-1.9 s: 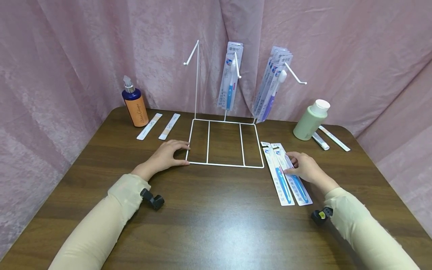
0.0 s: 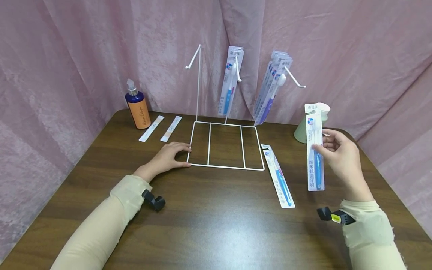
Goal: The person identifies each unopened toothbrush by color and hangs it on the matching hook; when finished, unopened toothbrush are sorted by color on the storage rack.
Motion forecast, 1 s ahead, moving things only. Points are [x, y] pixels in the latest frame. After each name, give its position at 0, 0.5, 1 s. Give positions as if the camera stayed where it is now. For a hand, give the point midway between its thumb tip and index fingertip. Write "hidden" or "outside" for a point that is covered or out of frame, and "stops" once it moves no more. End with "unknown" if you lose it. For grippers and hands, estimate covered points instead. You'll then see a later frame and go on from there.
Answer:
blue toothbrush in blister pack: [315, 148] [317, 126] [286, 119]
right hand: [315, 138] [317, 121] [287, 114]

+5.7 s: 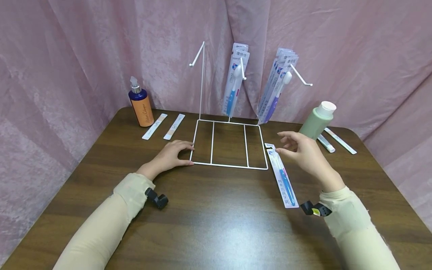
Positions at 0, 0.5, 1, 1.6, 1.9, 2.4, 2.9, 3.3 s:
blue toothbrush in blister pack: [281, 175] [281, 175] [280, 176] [279, 178] [283, 173] [298, 157] [314, 126] [302, 107]
right hand: [274, 142] [279, 161] [277, 169] [278, 169] [283, 166] [299, 152] [317, 125] [306, 112]

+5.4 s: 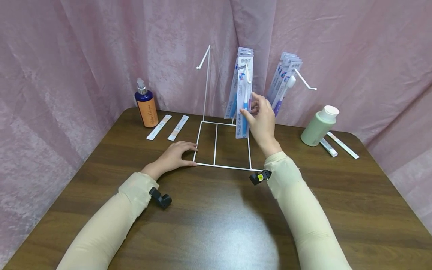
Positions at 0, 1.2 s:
blue toothbrush in blister pack: [244, 98] [236, 89]

